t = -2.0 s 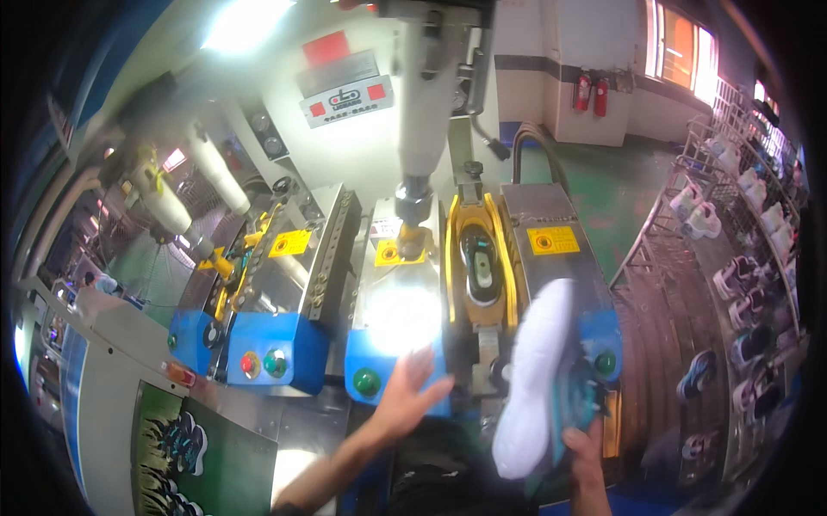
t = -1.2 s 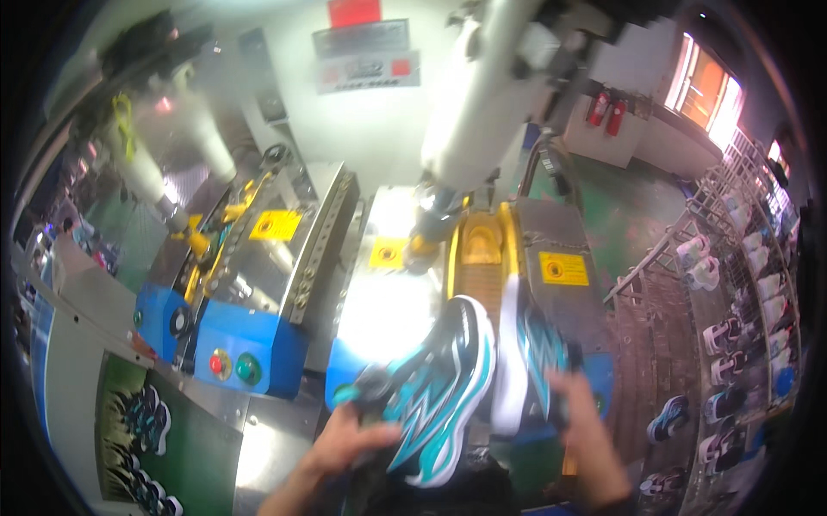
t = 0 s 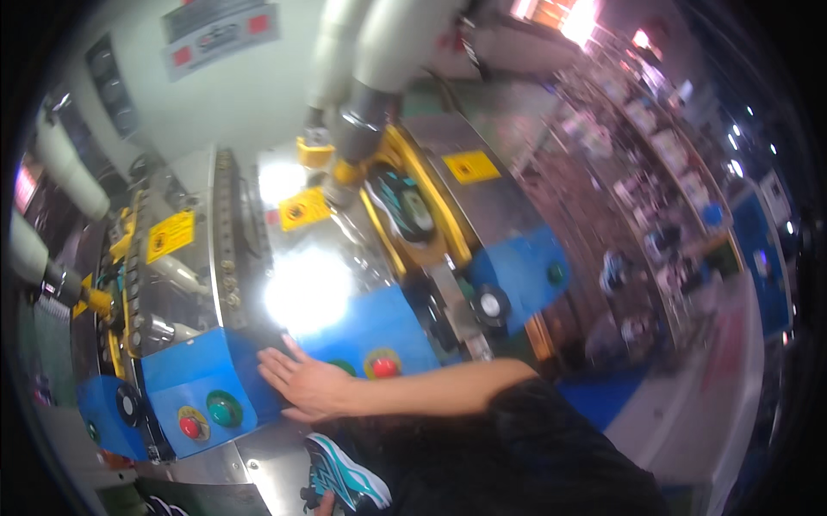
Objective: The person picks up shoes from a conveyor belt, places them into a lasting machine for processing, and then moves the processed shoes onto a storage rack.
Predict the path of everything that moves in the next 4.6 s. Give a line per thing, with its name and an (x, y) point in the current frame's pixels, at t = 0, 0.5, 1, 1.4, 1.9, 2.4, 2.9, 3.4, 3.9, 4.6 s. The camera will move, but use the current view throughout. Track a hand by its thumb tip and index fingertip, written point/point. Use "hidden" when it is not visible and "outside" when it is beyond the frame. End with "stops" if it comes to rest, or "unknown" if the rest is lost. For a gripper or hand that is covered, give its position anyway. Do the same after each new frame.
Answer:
black and teal sneaker: (344, 477) outside outside outside outside hidden hidden hidden hidden hidden
black and teal sneaker: (121, 294) (121, 294) (121, 294) (121, 294) (121, 294) (121, 294) (135, 300) (95, 405) outside outside
black and teal sneaker: outside outside outside outside outside outside (188, 451) (121, 353) (148, 286) (109, 322)
left hand: (332, 494)/(338, 487) outside outside outside outside outside (145, 312)/(126, 301) (112, 462)/(109, 442) outside outside
right hand: (284, 397)/(263, 368) (346, 515)/(335, 515) outside outside outside outside (254, 502)/(242, 457) (130, 334)/(136, 345) (145, 288)/(154, 265) (252, 453)/(223, 399)

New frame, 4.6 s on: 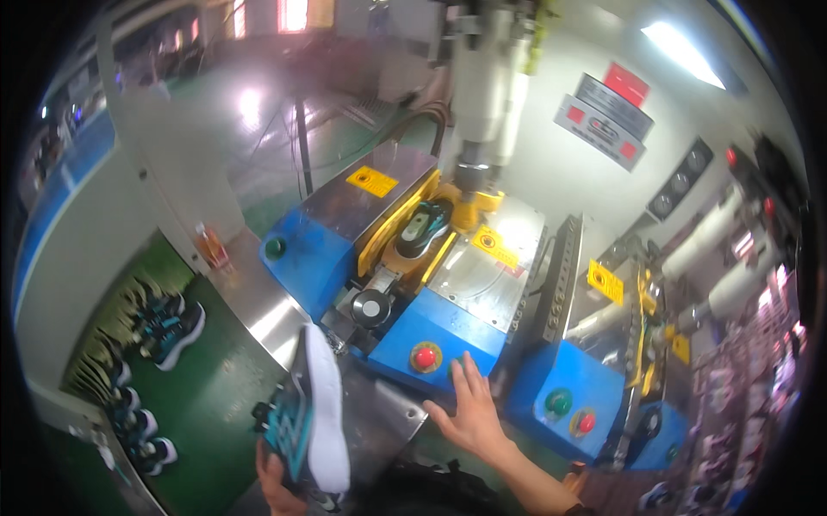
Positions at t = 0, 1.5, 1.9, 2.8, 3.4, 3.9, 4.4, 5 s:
black and teal sneaker: (305, 415) outside hidden hidden hidden hidden hidden hidden
left hand: (272, 460)/(269, 427) outside unknown
right hand: (428, 412)/(456, 366) outside unknown

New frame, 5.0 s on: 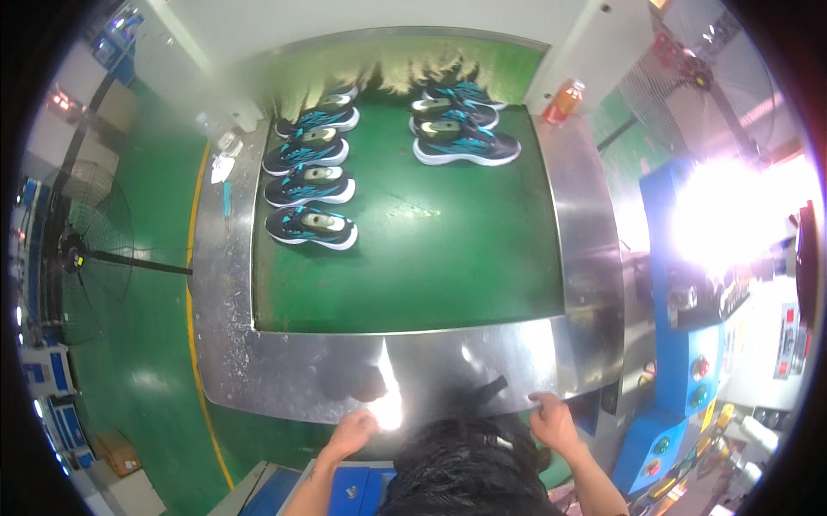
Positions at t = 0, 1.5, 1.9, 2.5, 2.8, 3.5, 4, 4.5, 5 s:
black and teal sneaker: (689, 469) (689, 469) (689, 469) (701, 469) (687, 474) (620, 413) (621, 416) (566, 355) (583, 379)
black and teal sneaker: (311, 228) (593, 403) (640, 510) outside (686, 469) (687, 438) (704, 451) stops
left hand: (372, 428)/(376, 426) (595, 403)/(602, 372) (655, 481)/(671, 451) (692, 464)/(694, 447) (666, 485)/(671, 450) (590, 396)/(583, 388) (581, 394)/(573, 376) (538, 369)/(517, 331) (368, 303)/(368, 292)
right hand: (530, 416)/(530, 403) (572, 453)/(588, 414) outside outside (694, 470)/(687, 465) (688, 438)/(689, 445) (684, 385)/(695, 379) (562, 436)/(559, 432) (555, 174)/(562, 129)

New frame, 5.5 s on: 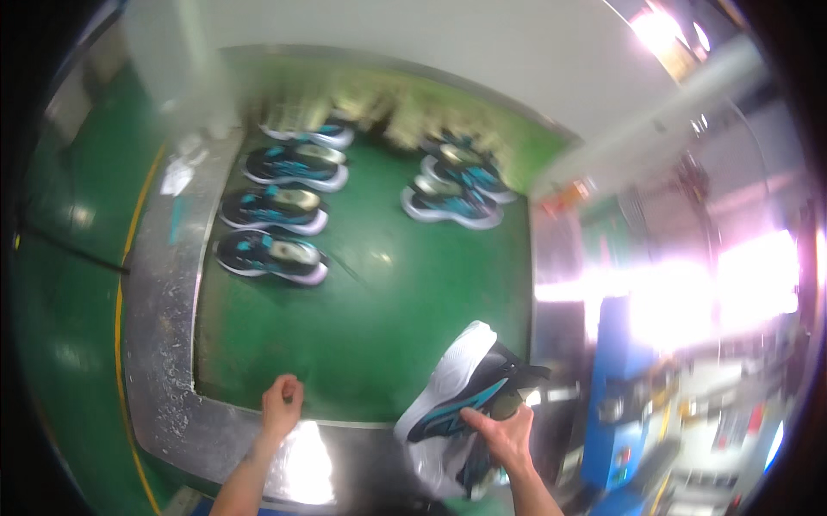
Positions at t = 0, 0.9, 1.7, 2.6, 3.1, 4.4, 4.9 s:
black and teal sneaker: (637, 329) (637, 329) (605, 314) (569, 441) (565, 450) hidden hidden
black and teal sneaker: (468, 387) (583, 496) (660, 399) (664, 373) stops
metal adjustment knob: (581, 373) (581, 373) (581, 373) (585, 398) (587, 411) (614, 409) (620, 407)
left hand: (302, 389)/(298, 382) (608, 442)/(605, 423) (616, 329)/(606, 303) (590, 423)/(598, 392) (573, 419)/(581, 394) (590, 421)/(591, 394) (593, 413)/(593, 392)
right hand: (464, 413)/(482, 393) outside/(581, 513) (671, 410)/(661, 407) (641, 378)/(657, 357) (633, 381)/(648, 361) (626, 395)/(640, 367) (631, 403)/(647, 381)

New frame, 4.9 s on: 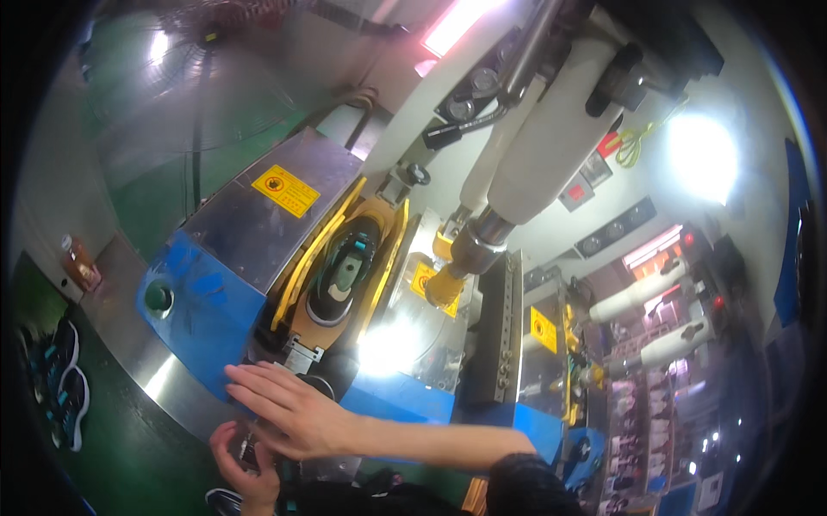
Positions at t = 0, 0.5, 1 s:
black and teal sneaker: hidden (271, 463) outside
metal adjustment knob: (248, 451) (267, 474) (267, 474)
left hand: (263, 448)/(233, 430) (302, 501)/(268, 485) outside
right hand: (262, 427)/(242, 388) (396, 493)/(399, 453) outside

